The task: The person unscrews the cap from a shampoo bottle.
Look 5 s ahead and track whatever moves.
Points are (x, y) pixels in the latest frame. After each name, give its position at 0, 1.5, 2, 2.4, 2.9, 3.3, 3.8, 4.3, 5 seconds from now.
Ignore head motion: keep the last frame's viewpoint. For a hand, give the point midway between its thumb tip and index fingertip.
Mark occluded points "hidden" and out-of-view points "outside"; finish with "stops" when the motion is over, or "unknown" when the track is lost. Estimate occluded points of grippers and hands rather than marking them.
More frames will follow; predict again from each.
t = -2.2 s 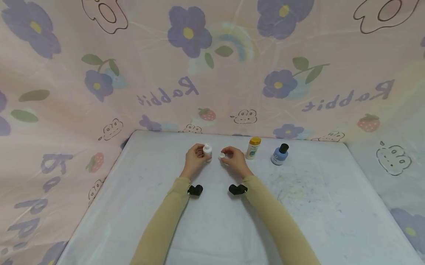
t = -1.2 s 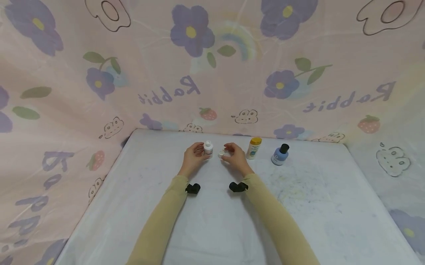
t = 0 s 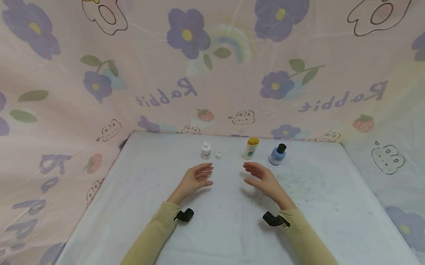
white shampoo bottle: (250, 151) (250, 151) (250, 151) (250, 151) (250, 151) (249, 153) (248, 157) (242, 162) (236, 172)
yellow shampoo cap: (253, 141) (253, 141) (253, 141) (253, 141) (253, 141) (254, 142) (254, 146) (249, 151) (245, 162)
left hand: (213, 175) (242, 158) (245, 154) (249, 153) (250, 153) (250, 155) (250, 158) (245, 162) (237, 172)
right hand: (246, 172) (263, 149) (259, 141) (256, 141) (255, 142) (254, 144) (255, 148) (250, 153) (246, 164)

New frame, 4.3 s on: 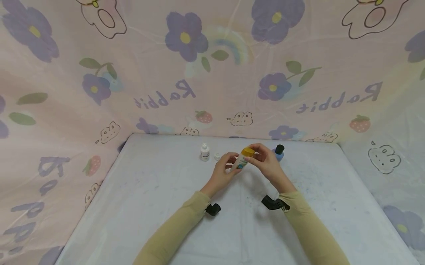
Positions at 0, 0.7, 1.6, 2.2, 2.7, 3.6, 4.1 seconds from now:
white shampoo bottle: (240, 163) (235, 173) (231, 178) (230, 182) (230, 185) (229, 179) (229, 179)
yellow shampoo cap: (248, 152) (243, 163) (238, 166) (238, 170) (239, 174) (237, 169) (238, 168)
left hand: (243, 163) (236, 173) (233, 178) (232, 181) (233, 184) (232, 179) (233, 179)
right hand: (248, 154) (245, 165) (242, 169) (241, 171) (241, 174) (239, 171) (240, 169)

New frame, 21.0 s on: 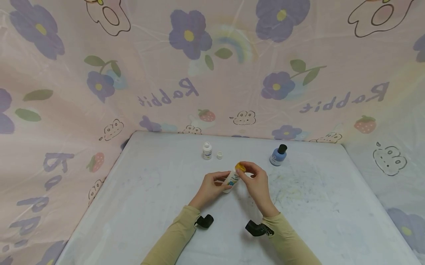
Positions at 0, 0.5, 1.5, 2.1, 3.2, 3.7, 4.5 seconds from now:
white shampoo bottle: (232, 180) (232, 181) (231, 181) (228, 181) (208, 172) (206, 166) (205, 160)
yellow shampoo cap: (240, 168) (240, 168) (242, 165) (244, 164) (230, 168) (225, 167) (222, 167)
left hand: (234, 181) (234, 181) (234, 181) (230, 180) (209, 171) (208, 166) (207, 161)
right hand: (240, 167) (241, 168) (244, 165) (245, 165) (229, 169) (224, 169) (222, 168)

